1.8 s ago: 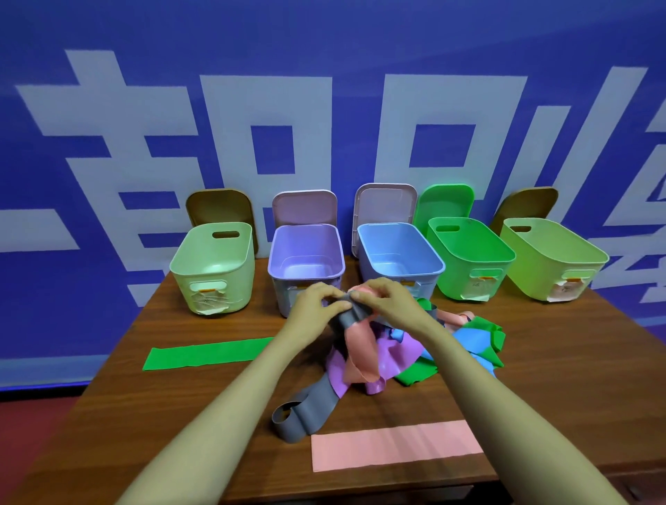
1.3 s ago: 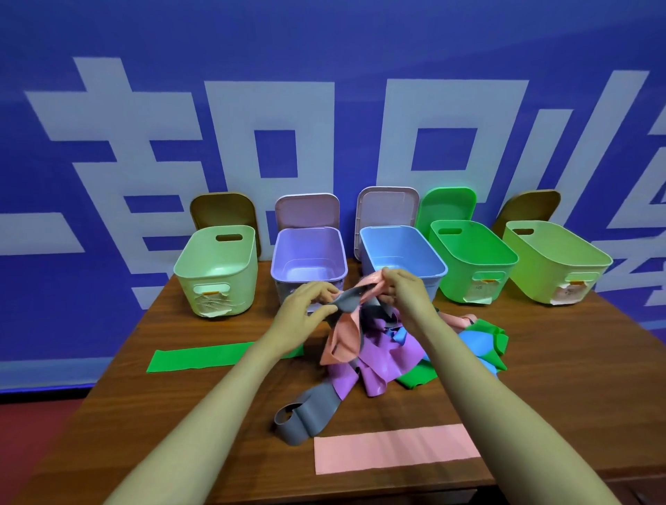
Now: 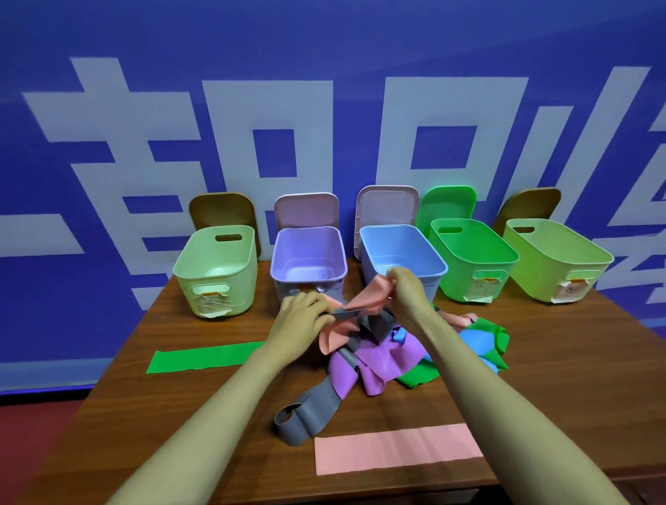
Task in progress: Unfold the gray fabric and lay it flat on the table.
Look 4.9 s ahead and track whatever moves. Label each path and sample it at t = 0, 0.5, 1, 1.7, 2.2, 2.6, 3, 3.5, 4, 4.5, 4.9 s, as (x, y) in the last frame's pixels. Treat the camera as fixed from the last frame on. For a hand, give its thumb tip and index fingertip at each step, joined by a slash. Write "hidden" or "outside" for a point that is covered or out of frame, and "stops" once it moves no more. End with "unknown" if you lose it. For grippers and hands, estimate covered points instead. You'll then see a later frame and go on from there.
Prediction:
pink fabric band: (354, 310) (363, 328) (355, 322) (359, 312) (375, 299) (376, 311) (360, 303) (347, 300) (341, 305) (350, 315) (339, 334)
gray fabric band: (364, 322) (361, 314) (335, 316) (334, 320) (357, 317) (361, 319) (330, 333) stops
left hand: (334, 312)/(330, 312) (346, 321)/(344, 322) (309, 293)/(315, 296) (313, 304)/(314, 307) (340, 318)/(345, 309) (344, 327)/(337, 320) (315, 271)/(316, 271) (275, 290)/(275, 286) (298, 295)/(289, 283) (325, 289)/(332, 265) (327, 271)/(332, 268)
right hand: (384, 276)/(390, 277) (362, 280)/(357, 286) (364, 284)/(369, 285) (387, 263)/(386, 270) (404, 258)/(402, 262) (414, 268)/(410, 269) (412, 274)/(408, 273) (416, 283)/(408, 274) (398, 294)/(394, 295) (359, 297)/(353, 300) (348, 309)/(358, 306)

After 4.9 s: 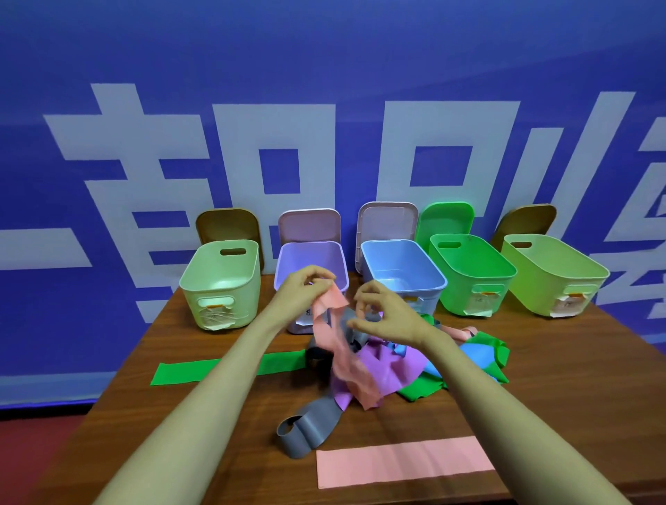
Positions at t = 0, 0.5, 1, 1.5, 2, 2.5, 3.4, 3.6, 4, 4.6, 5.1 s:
pink fabric band: (341, 346) (335, 330) (326, 322) (351, 332) (278, 363) (323, 348) (327, 312) (334, 308) (313, 316) (293, 382) (380, 428)
left hand: (330, 283)/(335, 281) (330, 288)/(331, 281) (307, 281)/(308, 279) (301, 305)/(291, 317) (307, 307)/(305, 311) (321, 315)/(325, 296) (345, 284)/(337, 255) (340, 297)/(343, 287) (311, 347)/(308, 344) (251, 397)/(247, 391) (320, 434)/(329, 428)
right hand: (350, 321)/(360, 318) (364, 297)/(369, 296) (360, 325)/(383, 322) (361, 303)/(374, 313) (355, 333)/(369, 334) (331, 314)/(337, 305) (332, 252)/(331, 254) (341, 224)/(340, 229) (364, 242)/(362, 249) (364, 339)/(360, 339) (464, 406)/(466, 403)

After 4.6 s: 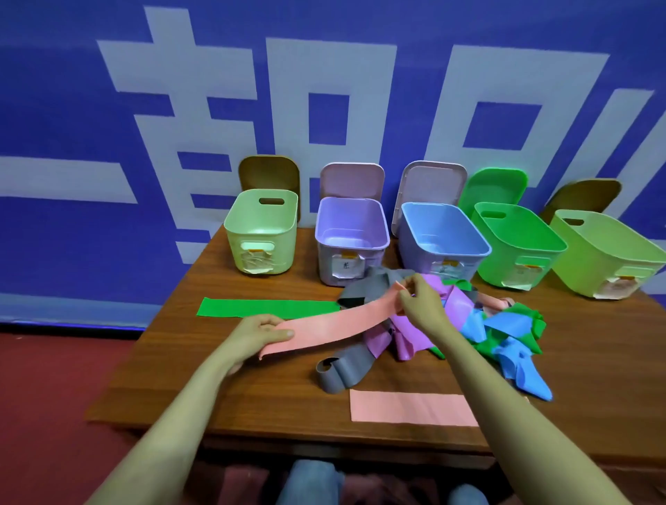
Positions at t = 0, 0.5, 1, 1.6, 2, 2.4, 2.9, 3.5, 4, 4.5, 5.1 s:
pink fabric band: (333, 326) (417, 379) (444, 407) (443, 409) (449, 411) (447, 411) (440, 406) stops
gray fabric band: (365, 288) (365, 288) (365, 288) (365, 288) (365, 288) (365, 288) (380, 286) (383, 285) (408, 246) (420, 214) (368, 262)
left hand: (294, 334)/(289, 329) (358, 374)/(367, 370) (379, 399)/(375, 380) (380, 401)/(372, 383) (380, 396)/(390, 384) (393, 400)/(399, 394) (368, 302)/(363, 286) (375, 290)/(369, 279) (403, 248)/(397, 240) (408, 251)/(405, 252) (325, 279)/(317, 288)
right hand: (405, 294)/(402, 293) (499, 367)/(501, 365) (531, 410)/(531, 392) (530, 410)/(533, 399) (528, 430)/(534, 423) (494, 413)/(500, 408) (400, 305)/(398, 283) (397, 276)/(393, 264) (434, 218)/(426, 215) (455, 148)/(443, 140) (443, 232)/(436, 208)

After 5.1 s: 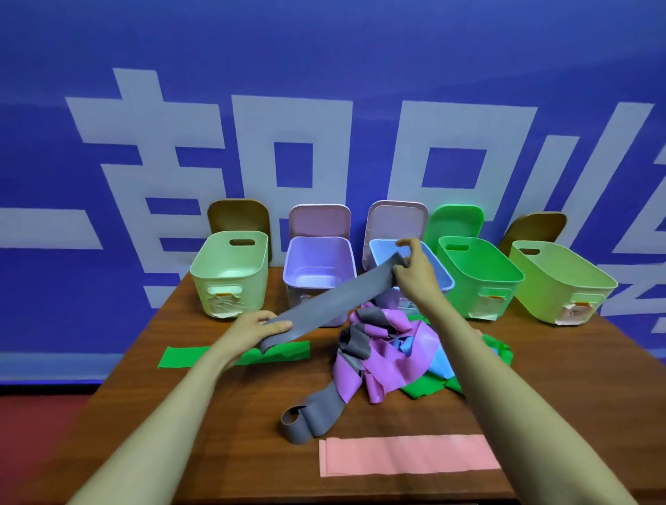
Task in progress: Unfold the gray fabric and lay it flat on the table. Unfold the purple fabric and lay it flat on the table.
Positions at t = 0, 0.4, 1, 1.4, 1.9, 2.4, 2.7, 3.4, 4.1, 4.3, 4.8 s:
gray fabric band: (333, 303) (268, 355) (229, 379) stops
purple fabric band: (348, 377) (348, 377) (348, 377) (348, 377) (348, 377) (348, 377) (347, 376) (360, 345) (372, 333) (370, 339) (390, 328)
gray fabric band: (314, 413) (314, 413) (314, 413) (314, 413) (314, 413) (314, 413) (314, 413) (340, 372) (371, 322) (373, 323) (393, 310)
left hand: (290, 323)/(283, 332) (208, 352)/(199, 342) (167, 375)/(157, 370) (169, 376)/(158, 367) (199, 382)/(182, 375) (333, 359)/(324, 349) (352, 376)/(334, 357) (351, 329)/(357, 323) (352, 308)/(355, 306) (352, 309)/(361, 308) (368, 318)/(366, 320)
right hand: (403, 271)/(396, 248) (344, 339)/(342, 329) (302, 369)/(304, 359) (301, 371)/(304, 365) (299, 376)/(297, 369) (360, 343)/(354, 334) (364, 360)/(356, 333) (438, 302)/(433, 295) (406, 322)/(397, 293) (385, 321)/(375, 305) (403, 286)/(394, 284)

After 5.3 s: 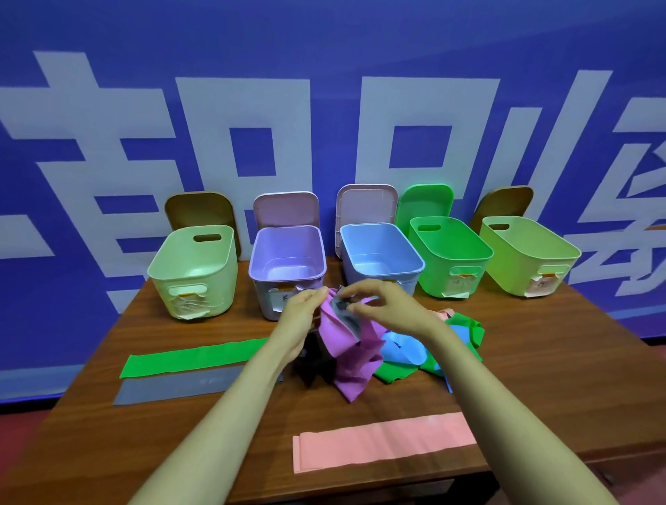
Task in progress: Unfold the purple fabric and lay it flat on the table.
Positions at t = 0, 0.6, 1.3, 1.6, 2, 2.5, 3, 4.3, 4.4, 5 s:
purple fabric band: (341, 329) (333, 310) (325, 330) (321, 329) (314, 331) (333, 298) (324, 275) (305, 303) (311, 294) (320, 300)
gray fabric band: (347, 315) (343, 312) (334, 361) (331, 361) (335, 327) (364, 312) (341, 358) (326, 356) stops
left hand: (328, 289)/(339, 292) (311, 313)/(314, 311) (326, 306)/(331, 312) (317, 310)/(324, 319) (301, 330)/(301, 334) (323, 264)/(330, 260) (315, 233)/(321, 208) (305, 246)/(304, 226) (298, 255)/(298, 236) (303, 237)/(301, 235)
right hand: (353, 308)/(337, 294) (366, 281)/(369, 280) (344, 330)/(339, 313) (353, 354)/(351, 333) (373, 285)/(374, 288) (405, 278)/(399, 271) (385, 326)/(368, 330) (330, 230)/(328, 229) (329, 220)/(326, 219) (331, 223)/(317, 221)

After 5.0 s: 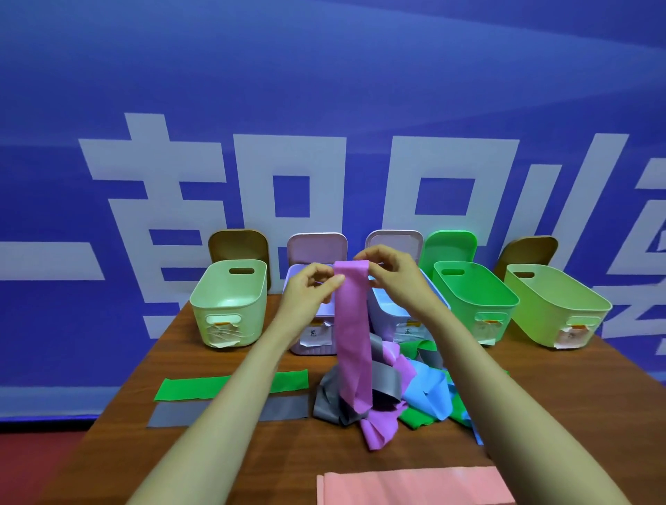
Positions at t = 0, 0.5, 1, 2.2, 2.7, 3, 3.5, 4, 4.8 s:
purple fabric band: (354, 335) (354, 336) (333, 314) (256, 416) (221, 445) (224, 442) (224, 443) (221, 442) (233, 428)
gray fabric band: (379, 383) (379, 383) (379, 383) (379, 383) (379, 383) (379, 383) (379, 383) (379, 383) (376, 325)
left hand: (341, 276)/(339, 274) (345, 274)/(326, 261) (347, 291)/(345, 278) (192, 420)/(180, 420) (149, 442)/(140, 448) (154, 440)/(143, 446) (158, 438)/(149, 444) (304, 430)/(301, 425) (354, 373)/(351, 374)
right hand: (366, 265)/(354, 262) (349, 261)/(343, 259) (352, 244)/(344, 242) (343, 399)/(331, 394) (306, 437)/(296, 430) (301, 436)/(295, 430) (304, 445)/(302, 435) (356, 433)/(352, 420) (388, 393)/(390, 395)

